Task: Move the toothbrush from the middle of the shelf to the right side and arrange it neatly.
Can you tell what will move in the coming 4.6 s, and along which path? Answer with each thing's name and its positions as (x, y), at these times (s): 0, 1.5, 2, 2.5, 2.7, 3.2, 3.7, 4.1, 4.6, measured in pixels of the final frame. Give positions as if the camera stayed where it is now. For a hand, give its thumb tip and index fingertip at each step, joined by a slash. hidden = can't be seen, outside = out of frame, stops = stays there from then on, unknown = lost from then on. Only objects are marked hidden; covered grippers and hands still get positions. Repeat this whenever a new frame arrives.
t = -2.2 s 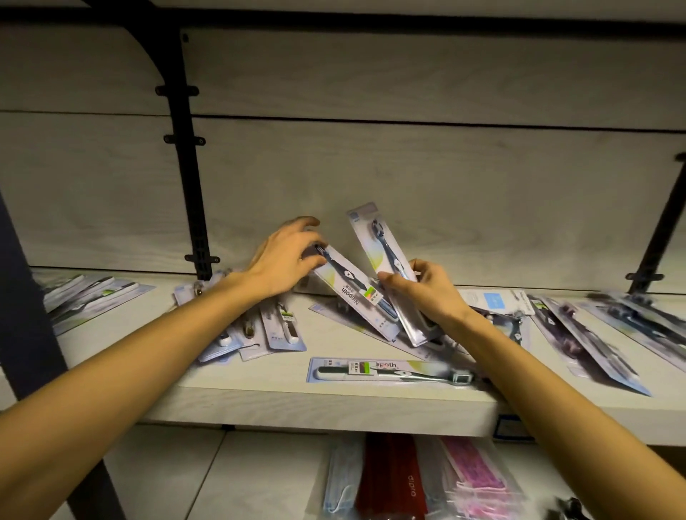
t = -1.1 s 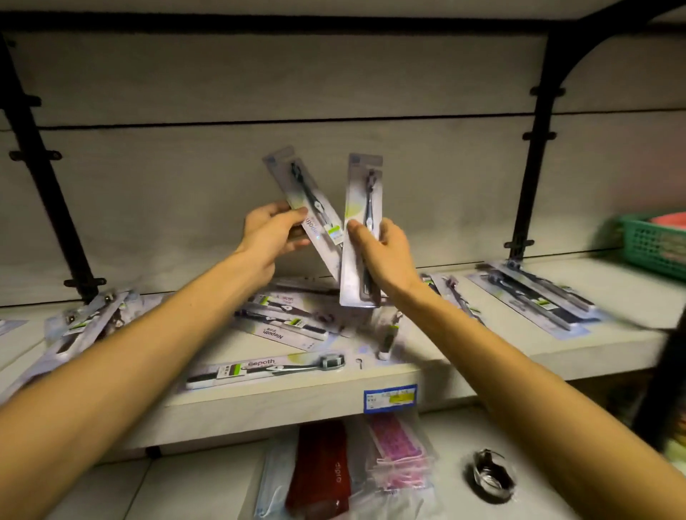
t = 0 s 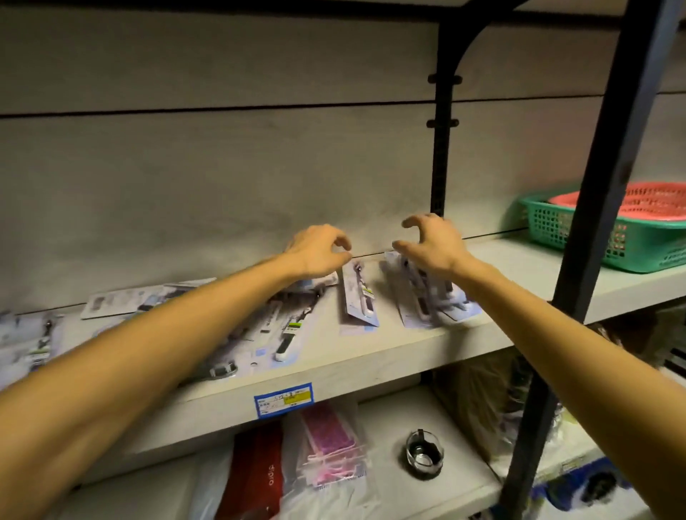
purple toothbrush pack: hidden (188, 237) (186, 234) (194, 238) (210, 253) (204, 263) (227, 263) (179, 224) outside
purple toothbrush pack: (165, 318) (165, 318) (181, 300) (198, 270) (213, 273) (215, 276) (245, 271) (199, 240) outside
left hand: (350, 254)/(349, 249) (165, 262)/(169, 255) (154, 263)/(161, 258) (159, 262)/(163, 258) (168, 268)/(176, 269) (165, 276)/(173, 275) (191, 275)/(202, 278) (136, 255)/(153, 264) outside
right hand: (394, 244)/(403, 228) (235, 313)/(261, 300) (258, 281)/(257, 283) (276, 232)/(272, 237) (283, 233)/(280, 235) (263, 237)/(269, 240) (285, 228)/(286, 231) (242, 180)/(242, 178) outside

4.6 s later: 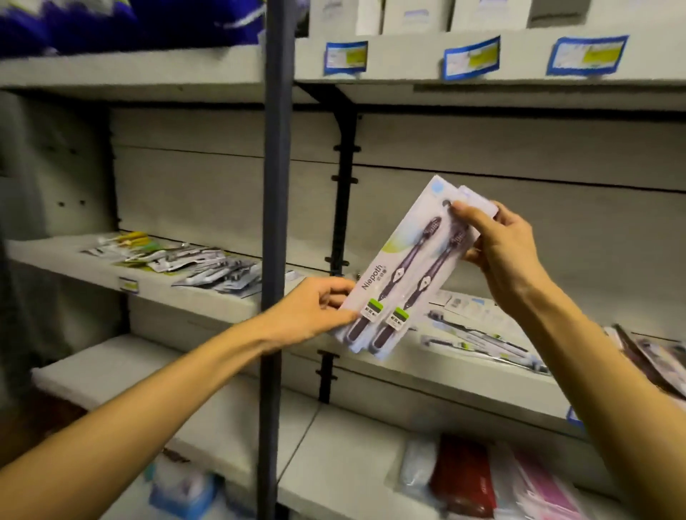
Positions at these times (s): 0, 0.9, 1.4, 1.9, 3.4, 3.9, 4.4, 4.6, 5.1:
purple toothbrush pack: (394, 263) (203, 237) (293, 268) (463, 342) hidden hidden hidden hidden hidden
purple toothbrush pack: (427, 277) (231, 237) (319, 278) (502, 362) hidden hidden hidden hidden hidden
purple toothbrush pack: hidden hidden hidden hidden (497, 326) (477, 300) (481, 271) (484, 271) (485, 282)
dark green toothbrush pack: (567, 327) (567, 327) (567, 327) (567, 327) (567, 327) (538, 317) (534, 304) (536, 312) (522, 325)
left hand: (359, 316)/(374, 293) (180, 293)/(194, 279) (262, 325)/(278, 310) (437, 396)/(454, 389) (499, 330)/(502, 309) (497, 304)/(499, 296) (497, 282)/(479, 264) (489, 284)/(483, 265) (488, 288)/(492, 270)
right hand: (454, 204)/(454, 200) (208, 254)/(217, 240) (301, 291)/(311, 277) (462, 410)/(494, 359) (584, 339)/(577, 328) (568, 332)/(578, 319) (581, 315)/(592, 306) (578, 321)/(580, 308) (553, 338)/(553, 328)

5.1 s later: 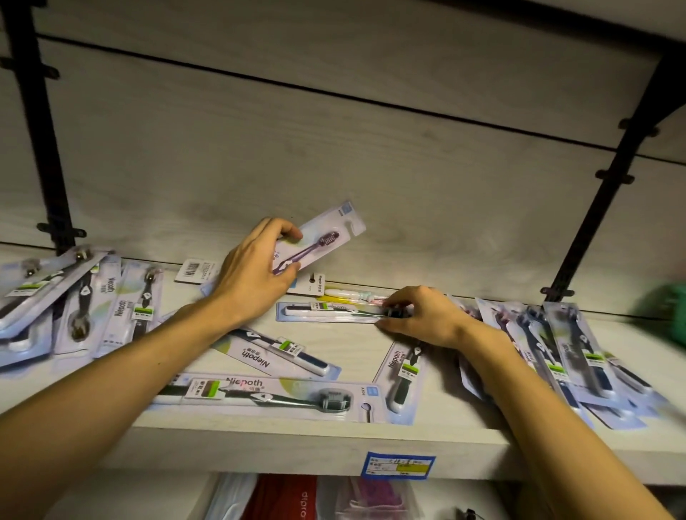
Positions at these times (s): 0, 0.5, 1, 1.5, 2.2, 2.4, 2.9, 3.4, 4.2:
purple toothbrush pack: (295, 253) (304, 242) (339, 209) (148, 231) outside outside outside outside outside
dark green toothbrush pack: (341, 311) (357, 284) (423, 232) (323, 200) hidden outside outside outside hidden
left hand: (296, 264)/(298, 237) (302, 259)/(304, 233) (327, 215)/(343, 186) (146, 251)/(149, 222) unknown
right hand: (378, 323)/(382, 306) (388, 298)/(402, 286) (444, 270)/(443, 257) (323, 277)/(338, 242) outside outside outside outside outside

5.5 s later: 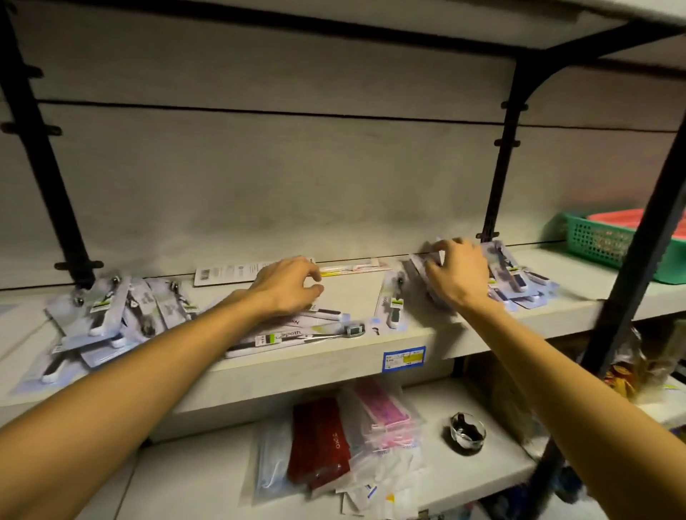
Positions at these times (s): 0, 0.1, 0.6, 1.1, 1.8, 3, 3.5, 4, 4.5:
purple toothbrush pack: (244, 273) (244, 273) (256, 270) (248, 228) (365, 221) hidden (412, 299) stops
yellow children's toothbrush pack: (354, 267) (354, 267) (343, 270) (329, 271) (447, 223) (424, 275) (433, 277) (411, 252) (274, 239)
dark green toothbrush pack: (394, 300) (394, 300) (394, 300) (394, 300) (394, 300) (373, 302) (374, 252) (314, 209) (68, 212)
left hand: (324, 285)/(321, 278) (308, 279)/(306, 268) (263, 262)/(266, 266) (245, 222)/(245, 230) (352, 209)/(350, 200) (391, 304)/(351, 308) (380, 263)/(361, 262) (337, 245)/(303, 219) (164, 291)/(94, 220)
right hand: (428, 258)/(434, 250) (397, 259)/(397, 247) (342, 267)/(353, 268) (326, 273)/(333, 260) (443, 201)/(451, 206) (413, 266)/(415, 250) (423, 266)/(425, 253) (401, 247)/(409, 230) (258, 230)/(276, 223)

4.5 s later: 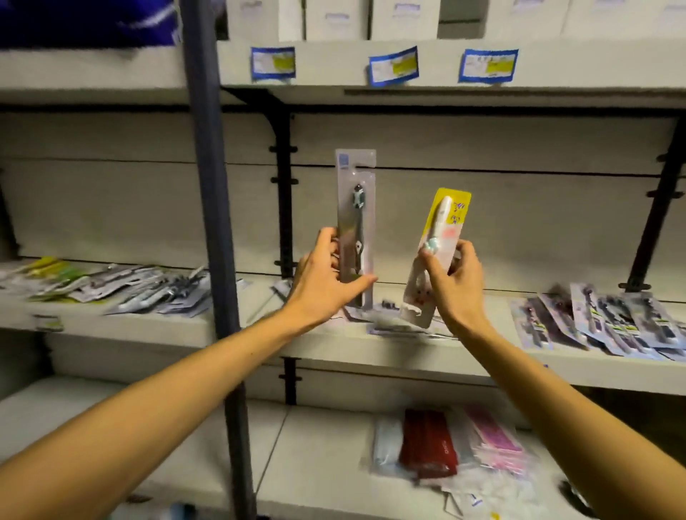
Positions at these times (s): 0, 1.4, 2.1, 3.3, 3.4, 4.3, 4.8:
yellow children's toothbrush pack: (436, 257) (146, 253) (58, 255) outside outside hidden hidden
dark green toothbrush pack: (357, 231) (127, 278) hidden hidden hidden hidden hidden
left hand: (378, 277)/(350, 235) (146, 263)/(124, 286) (25, 260)/(33, 256) (86, 265)/(98, 255) (103, 277)/(116, 265) (351, 322)/(360, 310) (388, 307)/(388, 304)
right hand: (427, 250)/(437, 248) (156, 247)/(168, 239) (71, 252)/(81, 249) (102, 272)/(128, 258) (117, 282)/(139, 269) (412, 341)/(426, 323) (452, 335)/(463, 339)

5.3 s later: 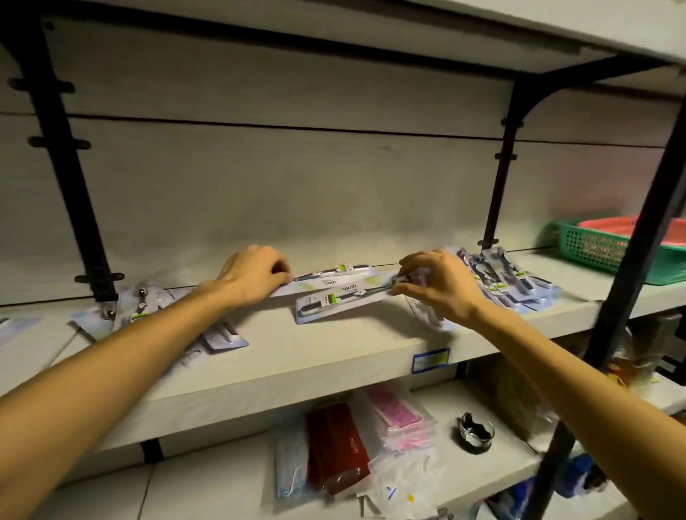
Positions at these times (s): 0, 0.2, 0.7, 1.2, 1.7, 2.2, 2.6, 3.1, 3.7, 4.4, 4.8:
blue toothbrush pack: (319, 279) (331, 257) (431, 248) (493, 268) (493, 270) (494, 272) (494, 272) (494, 272) (494, 272) (494, 272) hidden
dark green toothbrush pack: (352, 297) (389, 280) (522, 259) (559, 242) (485, 227) (322, 247) (248, 271) (286, 274) (412, 263) (371, 240) (70, 301)
left hand: (288, 274)/(287, 276) (311, 260)/(308, 267) (438, 241)/(429, 257) (510, 272)/(490, 276) (427, 260)/(417, 262) (290, 275)/(280, 273) (199, 279)/(195, 282) (259, 279)/(251, 245) (372, 274)/(367, 270) (352, 288)/(325, 258) outside
right hand: (390, 289)/(399, 277) (421, 277)/(428, 268) (534, 266)/(545, 270) (562, 251)/(572, 257) (493, 245)/(498, 238) (339, 258)/(344, 250) (272, 275)/(277, 269) (306, 280)/(311, 263) (444, 256)/(452, 240) (414, 263)/(418, 238) (197, 341)/(194, 299)

